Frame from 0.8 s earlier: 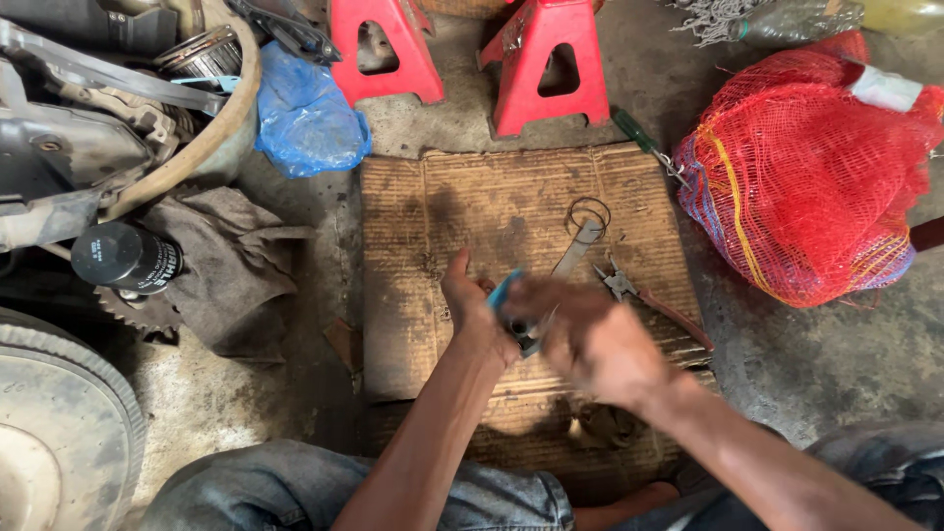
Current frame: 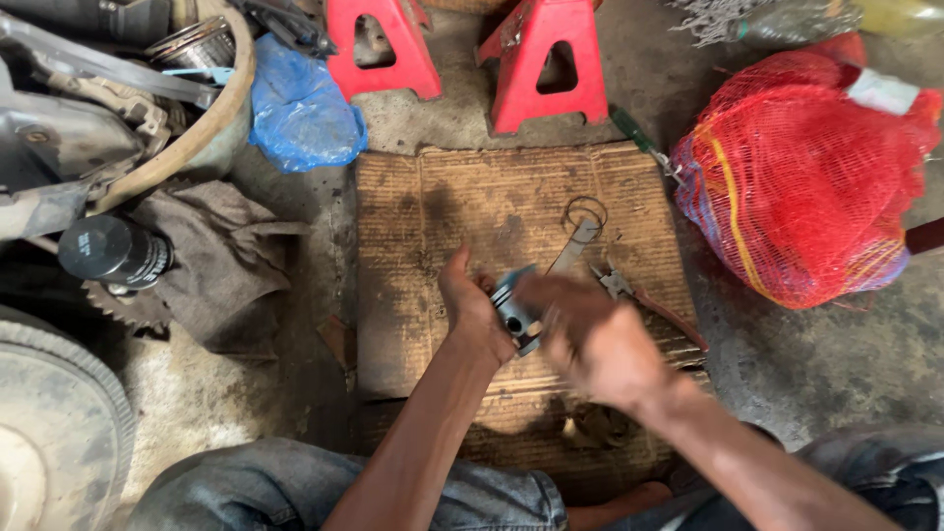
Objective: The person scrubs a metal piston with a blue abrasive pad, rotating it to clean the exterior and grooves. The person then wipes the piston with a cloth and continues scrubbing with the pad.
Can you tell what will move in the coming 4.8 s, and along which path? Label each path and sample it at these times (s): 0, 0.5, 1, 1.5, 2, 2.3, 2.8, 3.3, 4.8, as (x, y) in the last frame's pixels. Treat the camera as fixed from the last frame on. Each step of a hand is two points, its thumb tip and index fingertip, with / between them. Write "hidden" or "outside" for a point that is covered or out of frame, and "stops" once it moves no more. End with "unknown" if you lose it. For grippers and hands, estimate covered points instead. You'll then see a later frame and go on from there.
metal piston: (518, 314) (502, 303) (497, 300) (509, 306) (530, 310) (515, 310) (510, 300) (503, 298) (538, 330)
blue and brown abrasive pad: (524, 283) (514, 302) (510, 304) (576, 266) (531, 280) (518, 288) (514, 284) (503, 280) (530, 299)
left hand: (461, 242)/(486, 273) (450, 252)/(499, 276) (445, 251)/(493, 275) (456, 224)/(485, 266) (486, 241)/(506, 271) (489, 249)/(500, 276) (489, 240)/(501, 285) (475, 240)/(486, 281) (491, 256)/(510, 282)
right hand: (551, 327)/(530, 329) (549, 353)/(517, 314) (540, 356)/(510, 318) (597, 272)/(577, 244) (562, 268)/(539, 259) (534, 290)/(533, 247) (513, 293)/(524, 243) (516, 302)/(541, 248) (551, 246)/(542, 227)

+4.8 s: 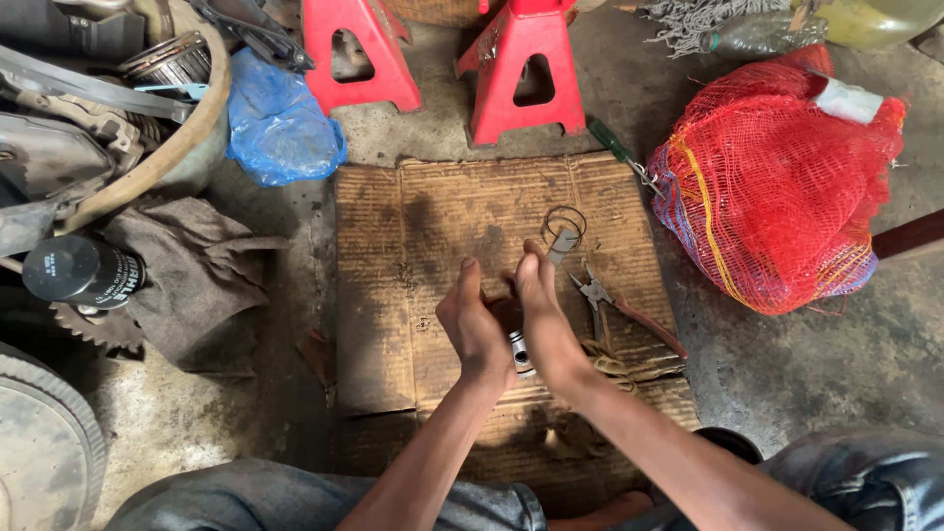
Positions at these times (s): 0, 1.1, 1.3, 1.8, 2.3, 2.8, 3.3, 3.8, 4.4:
metal piston: (516, 342) (497, 326) (499, 329) (506, 330) (519, 336) (535, 353) (514, 337) (531, 345) (540, 359)
blue and brown abrasive pad: (507, 311) (492, 292) (496, 295) (504, 303) (513, 310) (527, 321) (508, 306) (527, 312) (540, 324)
left hand: (470, 268)/(489, 293) (454, 243)/(469, 284) (453, 255)/(465, 292) (464, 250)/(484, 295) (481, 256)/(492, 294) (488, 271)/(525, 292) (471, 253)/(505, 285) (493, 252)/(530, 291) (498, 258)/(512, 306)
right hand: (525, 259)/(521, 239) (482, 302)/(509, 238) (457, 331)/(496, 230) (514, 276)/(517, 242) (539, 260)/(514, 260) (551, 243)/(515, 251) (540, 255)/(506, 261) (559, 244)/(515, 257) (572, 233)/(524, 261)

